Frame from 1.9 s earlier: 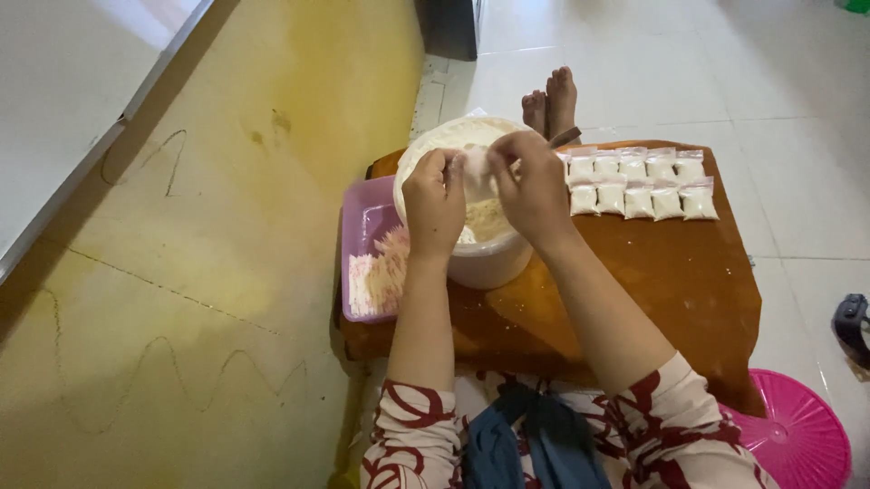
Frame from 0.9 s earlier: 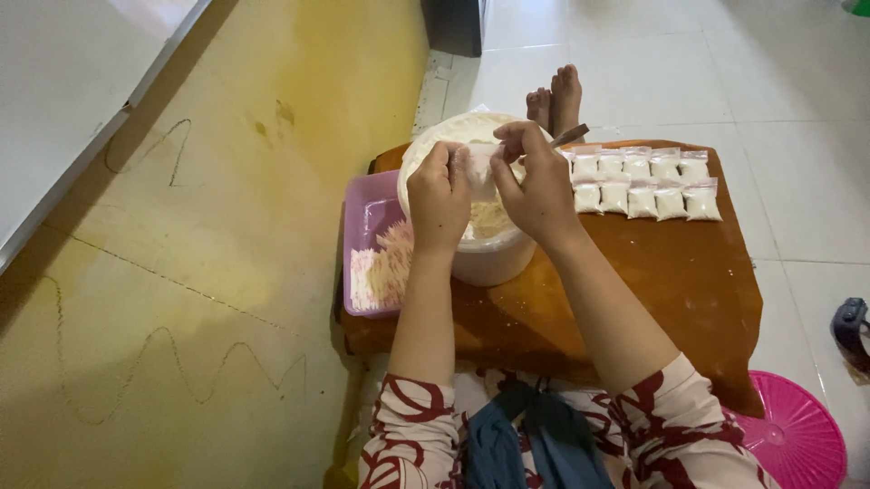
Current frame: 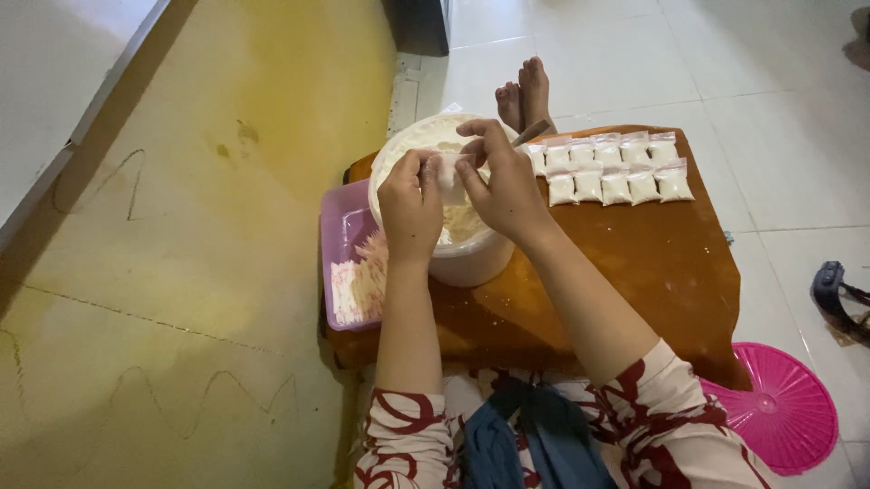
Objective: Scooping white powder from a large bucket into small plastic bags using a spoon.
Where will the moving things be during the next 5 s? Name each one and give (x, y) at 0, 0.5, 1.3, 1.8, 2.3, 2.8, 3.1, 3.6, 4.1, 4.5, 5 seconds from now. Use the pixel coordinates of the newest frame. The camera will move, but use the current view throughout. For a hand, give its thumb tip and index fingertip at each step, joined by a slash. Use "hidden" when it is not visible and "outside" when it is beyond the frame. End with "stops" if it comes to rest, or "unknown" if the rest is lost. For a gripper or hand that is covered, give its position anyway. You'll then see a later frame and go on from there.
left hand: (429, 155)/(440, 163) (450, 168)/(443, 149) (442, 170)/(427, 147) (444, 170)/(426, 153) (425, 162)/(398, 159) (436, 168)/(410, 164) (446, 172)/(423, 169) (425, 164)/(407, 172) (425, 164)/(406, 174) (446, 170)/(426, 171) (432, 164)/(422, 173)
right hand: (461, 165)/(461, 132) (466, 163)/(459, 144) (463, 164)/(455, 143) (464, 171)/(457, 151) (464, 168)/(466, 147) (462, 172)/(464, 145) (464, 173)/(460, 149) stops

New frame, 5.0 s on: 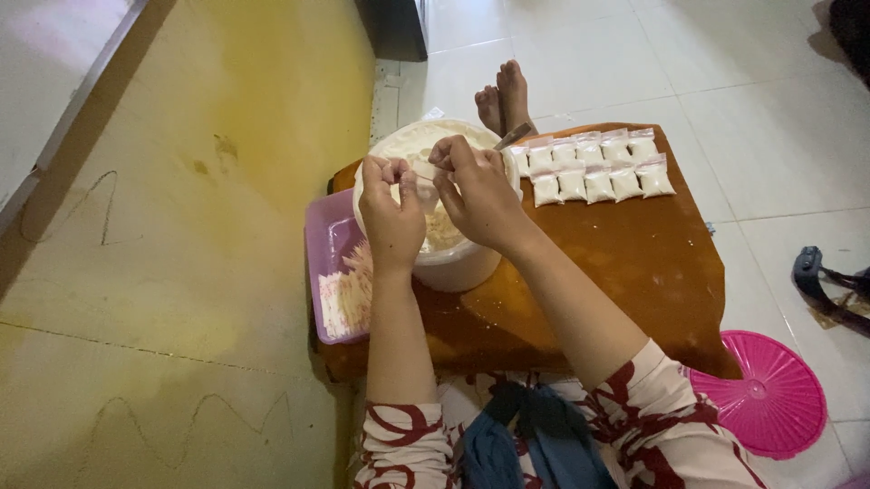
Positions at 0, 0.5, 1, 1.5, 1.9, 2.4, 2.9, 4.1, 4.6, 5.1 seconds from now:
small zip bag filled with white powder: (424, 183) (419, 183) (420, 185) (420, 183) (420, 184) (435, 166) stops
left hand: (409, 172)/(399, 181) (398, 171)/(385, 182) (400, 171)/(377, 179) (399, 171)/(377, 185) (403, 170)/(377, 186) (444, 176)/(410, 156) (436, 169)/(400, 157) (433, 177)/(397, 156) (429, 175)/(392, 156) (436, 173)/(396, 156)
right hand: (439, 182)/(436, 162) (443, 177)/(439, 160) (444, 175)/(441, 160) (444, 175)/(442, 159) (432, 183)/(440, 175) (450, 159)/(456, 158) (438, 168)/(448, 141) (450, 157)/(462, 136) (462, 146)/(473, 129) (446, 162)/(460, 124)

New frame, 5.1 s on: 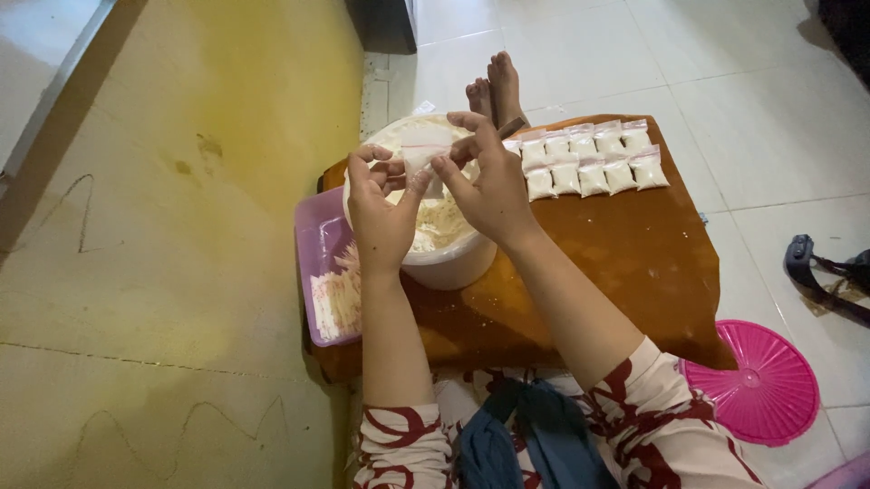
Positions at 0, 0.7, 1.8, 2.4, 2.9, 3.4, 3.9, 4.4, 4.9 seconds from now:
small zip bag filled with white powder: (424, 164) (433, 159) (533, 184) hidden hidden hidden hidden hidden hidden
left hand: (427, 170)/(385, 153) (423, 171)/(384, 153) (422, 179)/(391, 166) (419, 175)/(391, 164) (413, 162)/(390, 163) (411, 160)/(389, 164) (398, 159)/(380, 164) (316, 284)/(302, 281) (328, 266)/(329, 255)
right hand: (436, 159)/(450, 120) (455, 147)/(469, 112) (536, 170)/(545, 144) (512, 141)/(528, 127) (433, 159)/(443, 136) (445, 145)/(450, 111) (445, 153)/(459, 96) (465, 148)/(470, 104) (453, 149)/(456, 108)

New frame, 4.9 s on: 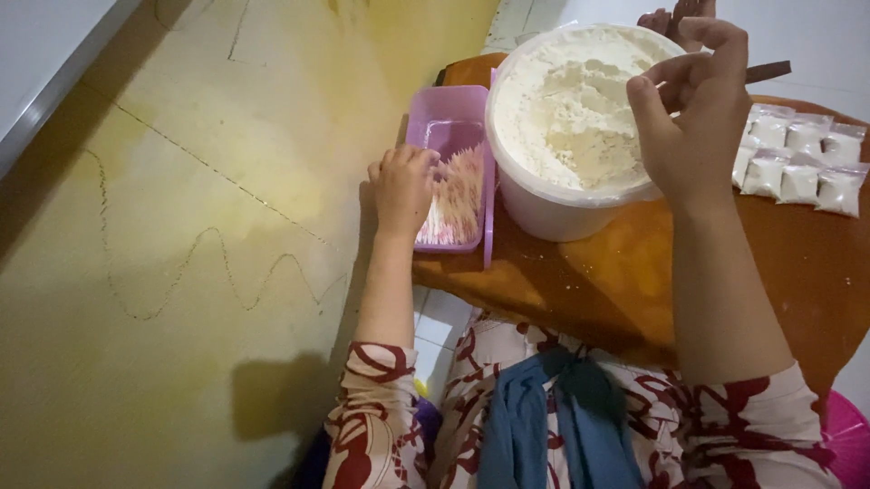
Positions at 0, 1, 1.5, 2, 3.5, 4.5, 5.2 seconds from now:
small clear zip bag: hidden (423, 166) (611, 114) (601, 112) (593, 100) (605, 85) (617, 85)
left hand: (431, 172)/(435, 161) (419, 121)/(423, 120) (630, 89)/(640, 75) (591, 88)/(583, 55) (584, 82)/(570, 65) (574, 72)/(570, 59) (647, 108)/(624, 63)
right hand: (645, 82)/(687, 27) (634, 101)/(667, 53) (618, 96)/(634, 68) (634, 86)/(646, 68) (608, 104)/(619, 103) (644, 77)/(643, 93) (639, 80)/(620, 99)

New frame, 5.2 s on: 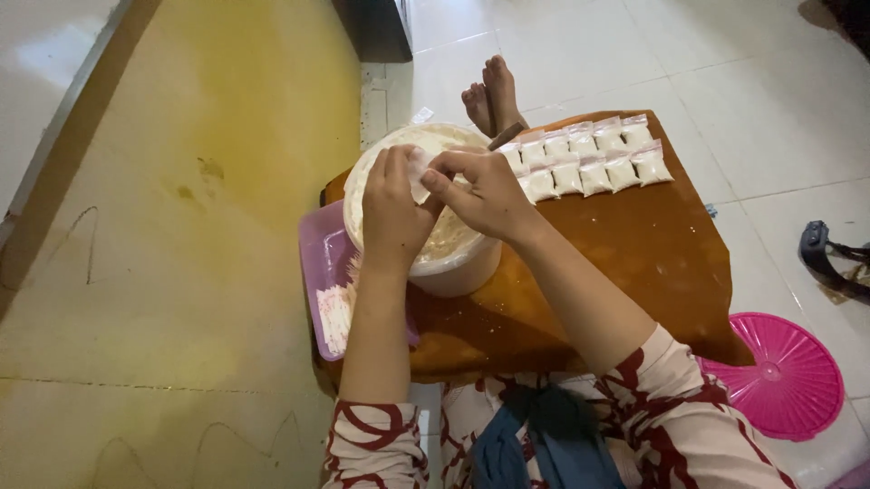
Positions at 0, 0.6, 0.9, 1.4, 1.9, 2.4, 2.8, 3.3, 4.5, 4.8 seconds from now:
small clear zip bag: (419, 174) (427, 176) (418, 175) (424, 179) (421, 177) (383, 183) (383, 188) (382, 186) (398, 186) (409, 189)
long metal spoon: (498, 140) (498, 140) (498, 140) (498, 140) (498, 140) (498, 140) (498, 140) hidden (487, 164) (513, 138)
left hand: (455, 179)/(419, 155) (446, 189)/(426, 164) (443, 189)/(411, 158) (443, 194)/(420, 164) (443, 190)/(412, 165) (418, 173)/(386, 172) (414, 178)/(386, 181) (412, 177)/(383, 175) (429, 186)/(400, 183) (437, 192)/(408, 187)
right hand: (425, 169)/(425, 184) (417, 194)/(430, 192) (420, 186)/(430, 188) (416, 195)/(431, 194) (420, 187)/(429, 162) (493, 152)/(494, 128) (527, 145)/(552, 103) (449, 171)/(445, 169) (507, 110)/(506, 116) (545, 78)/(545, 87)

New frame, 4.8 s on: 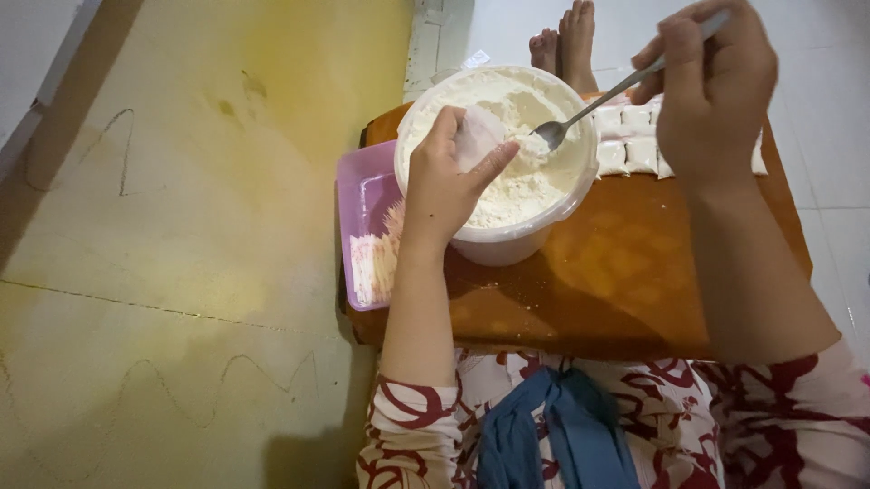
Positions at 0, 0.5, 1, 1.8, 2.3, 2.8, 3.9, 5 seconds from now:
long metal spoon: (612, 92) (614, 67) (541, 122) (595, 94) (597, 113) (594, 113) (551, 132) (581, 123)
left hand: (515, 145)/(476, 136) (522, 162)/(484, 137) (519, 146)/(488, 132) (512, 140)/(480, 146) (505, 140)/(479, 143) (515, 143)/(475, 155) (531, 164)/(496, 155) (518, 143)/(485, 149)
right hand: (677, 19)/(674, 31) (690, 1)/(692, 3) (570, 105)/(580, 109) (708, 89)/(713, 76) (623, 68)/(632, 73) (630, 64)/(628, 67) (583, 118)/(588, 122) (596, 87)/(604, 90)

